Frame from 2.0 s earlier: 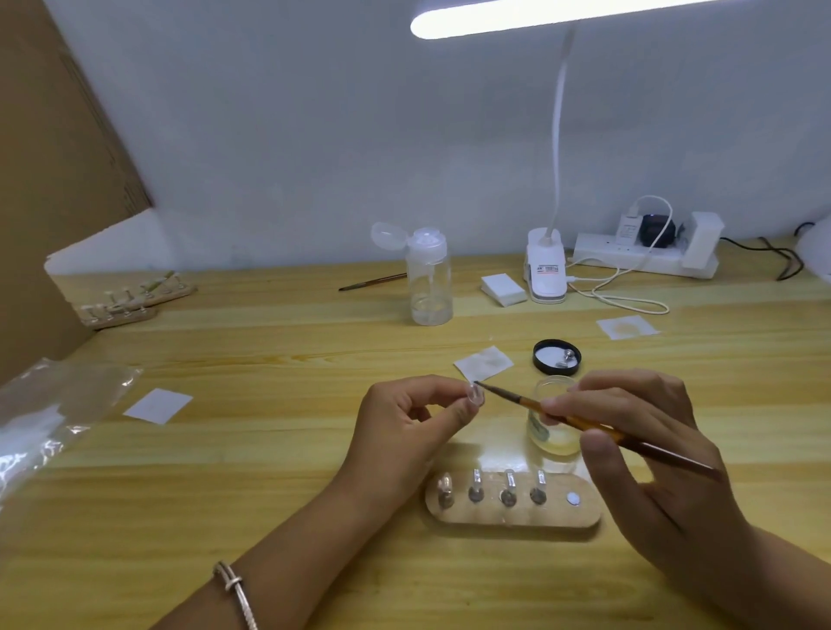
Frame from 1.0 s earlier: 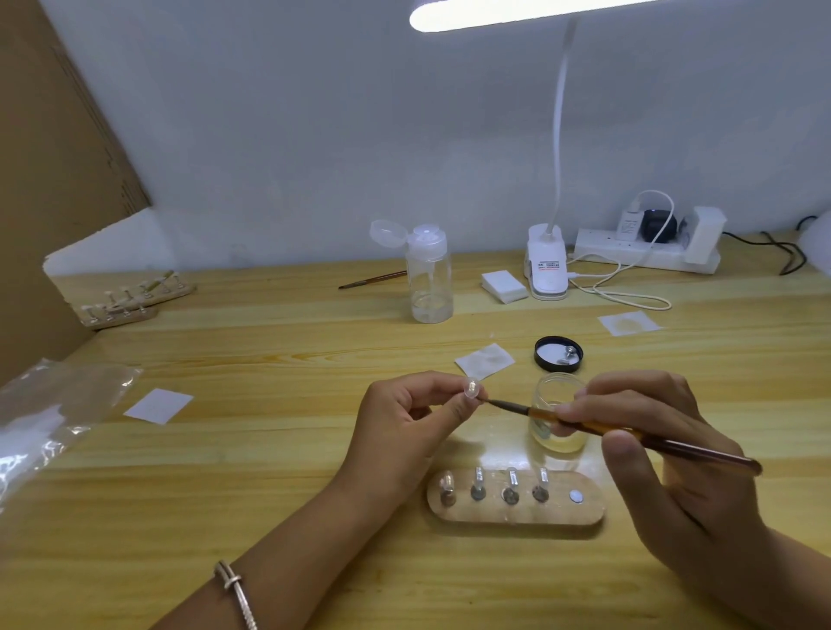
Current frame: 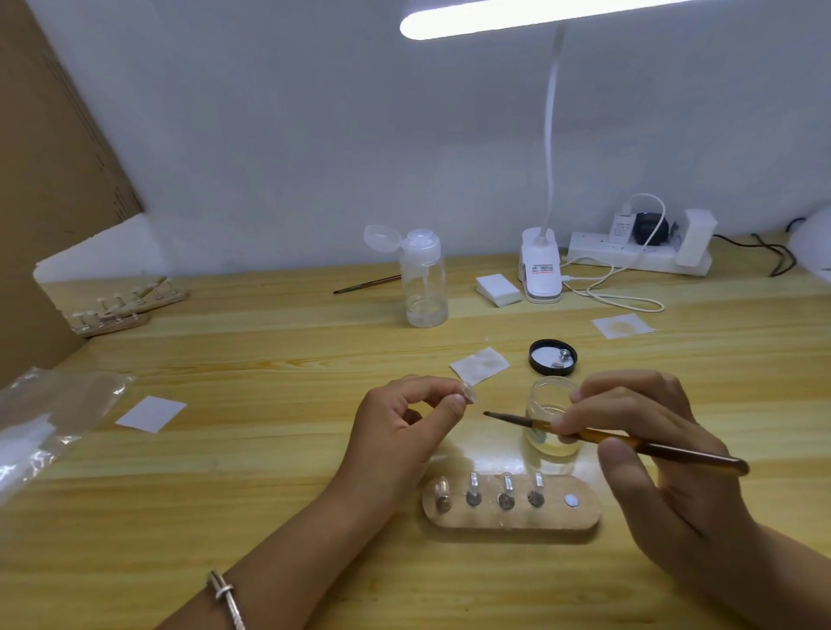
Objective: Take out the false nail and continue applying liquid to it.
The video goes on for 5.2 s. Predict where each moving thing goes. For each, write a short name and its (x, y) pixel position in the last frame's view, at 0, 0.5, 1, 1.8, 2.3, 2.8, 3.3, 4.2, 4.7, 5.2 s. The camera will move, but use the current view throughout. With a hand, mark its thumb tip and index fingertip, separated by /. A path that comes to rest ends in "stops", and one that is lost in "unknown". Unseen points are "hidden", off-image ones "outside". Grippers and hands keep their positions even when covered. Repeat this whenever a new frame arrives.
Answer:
brown nail brush: (615, 440) (595, 441) (586, 427) (602, 425) (612, 439) (599, 434) (599, 422) (597, 416) (596, 419) (594, 426)
right hand: (598, 423)/(560, 418) (583, 428)/(547, 428) (591, 415)/(547, 405) (603, 413)/(555, 401) (593, 419)/(554, 420) (599, 414)/(547, 409) (599, 409)/(552, 396) (593, 404)/(549, 392) (594, 406)/(551, 393) (591, 411)/(546, 398)

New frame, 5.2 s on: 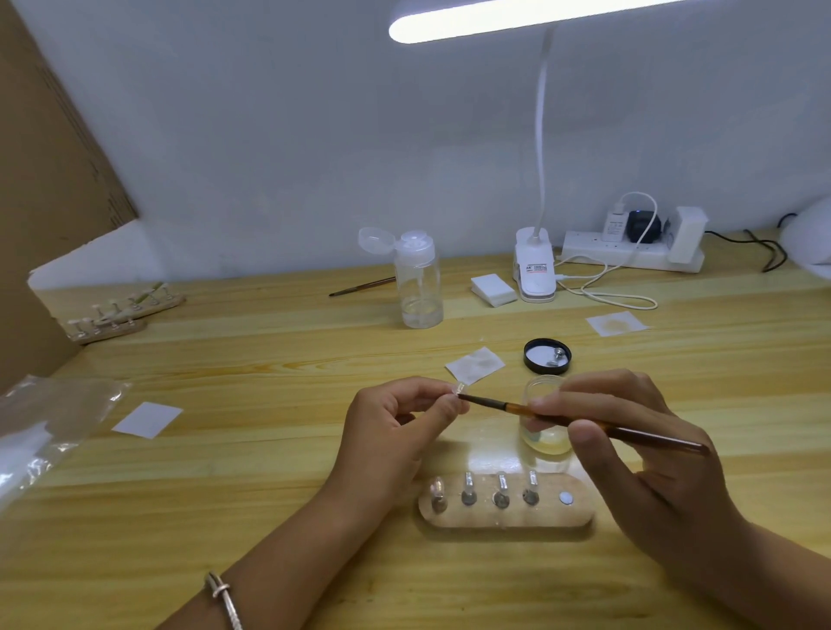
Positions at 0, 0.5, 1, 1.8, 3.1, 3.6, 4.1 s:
brown nail brush: (584, 423) (579, 422) (580, 423) (592, 432) (609, 369) (581, 408) (579, 416)
right hand: (581, 409)/(537, 397) (578, 405)/(534, 395) (584, 402)/(536, 395) (585, 422)/(543, 420) (607, 375)/(571, 355) (576, 407)/(562, 388) (656, 404)/(575, 378)

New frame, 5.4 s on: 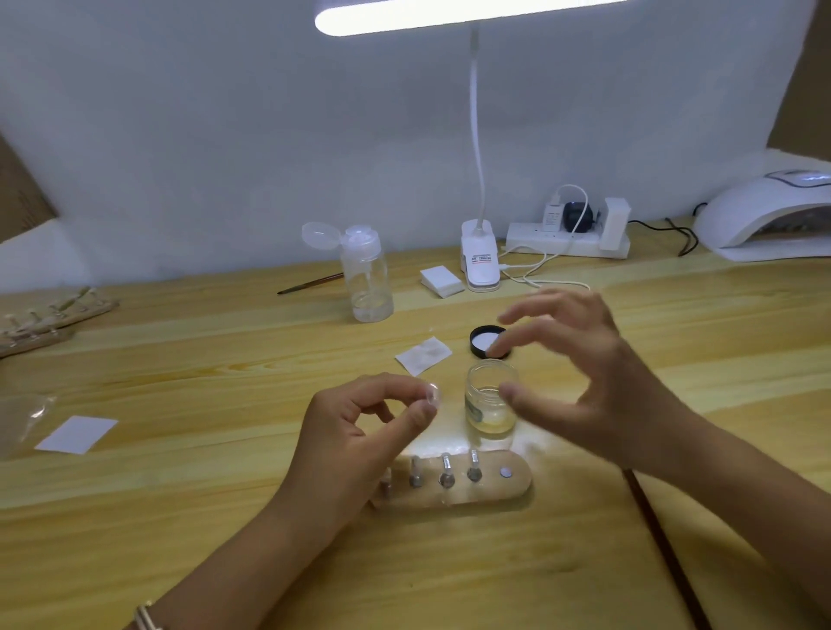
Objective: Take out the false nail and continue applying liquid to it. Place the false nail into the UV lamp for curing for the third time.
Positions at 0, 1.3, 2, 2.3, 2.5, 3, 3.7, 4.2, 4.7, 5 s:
oval wooden nail stand: (451, 479) (453, 467) (734, 306) (732, 285) stops
wooden nail stand with silver pegs: hidden hidden (799, 227) (798, 233) (797, 237) (796, 247) outside outside outside outside
left hand: (435, 404)/(439, 401) (401, 426)/(429, 453) (734, 306)/(701, 304) (727, 294)/(705, 284) (733, 293)/(705, 284) (729, 293)/(708, 283) (728, 295)/(703, 283) (730, 293)/(706, 281) stops
right hand: (500, 385)/(490, 357) (642, 351)/(611, 326) (829, 253)/(824, 256) (825, 234)/(829, 230) (810, 235)/(823, 227) (785, 261)/(826, 268) (830, 260)/outside outside outside (818, 256)/outside

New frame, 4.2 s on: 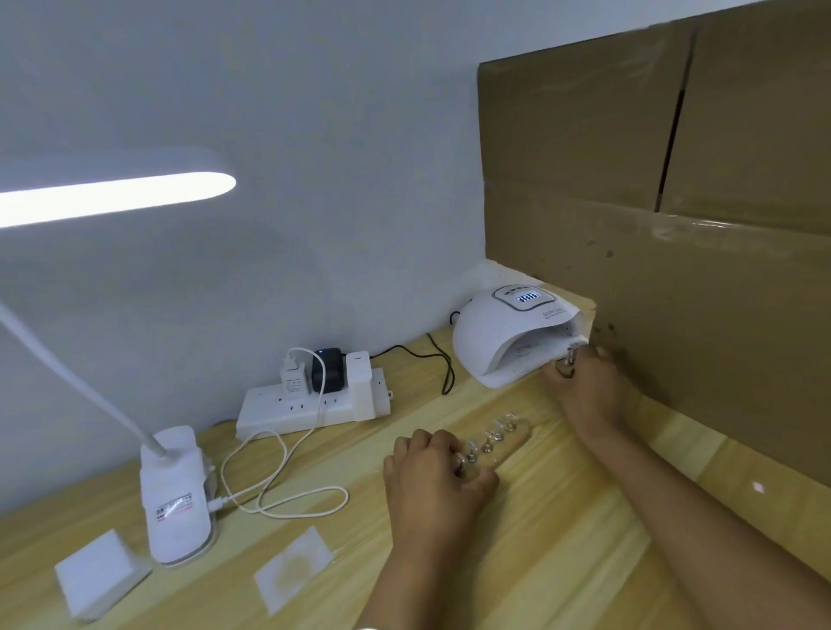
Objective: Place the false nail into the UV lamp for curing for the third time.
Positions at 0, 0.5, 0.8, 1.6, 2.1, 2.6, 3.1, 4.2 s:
oval wooden nail stand: (491, 448) (492, 447) (492, 448) (491, 448) (491, 447) (502, 445) (570, 359) hidden
wooden nail stand with silver pegs: (570, 361) (575, 347) (571, 352) (576, 343) hidden hidden hidden hidden
left hand: (491, 463)/(468, 444) (489, 460)/(468, 440) (488, 459)/(469, 440) (489, 458)/(469, 439) (483, 457)/(457, 433) (468, 449)/(440, 412) (466, 444)/(442, 411) (500, 506)/(471, 474)
right hand: (559, 366)/(575, 371) (557, 361)/(579, 366) (549, 366)/(567, 380) (561, 363)/(564, 347) (564, 363)/(563, 353) (545, 457)/(531, 439) (567, 375)/(594, 382) (519, 301)/(506, 289)

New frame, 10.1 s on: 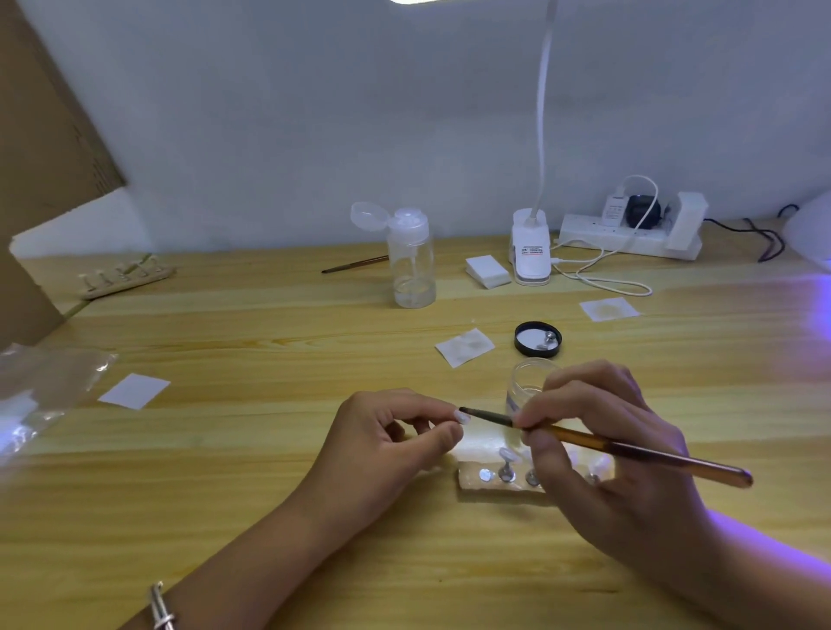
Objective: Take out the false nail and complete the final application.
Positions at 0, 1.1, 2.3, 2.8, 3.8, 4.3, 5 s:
brown nail brush: (605, 444) (597, 449) (609, 443) (665, 379) (602, 349) (608, 350) (685, 339)
pale pink false nail on a metal peg: (462, 417) (460, 419) (459, 412) (488, 448) (486, 466) stops
pale pink false nail on a metal peg: (506, 464) (506, 464) (506, 464) (506, 464) (510, 463) (511, 462) (470, 403)
left hand: (460, 429)/(472, 423) (458, 430)/(468, 424) (464, 416)/(471, 405) (485, 454)/(492, 448) (528, 490)/(516, 459) (530, 476)/(518, 468) (488, 413)/(490, 407)
right hand: (533, 422)/(519, 419) (532, 430)/(520, 432) (534, 424)/(518, 421) (588, 363)/(572, 366) (566, 361)/(565, 372) (565, 361)/(567, 374) (633, 348)/(623, 362)

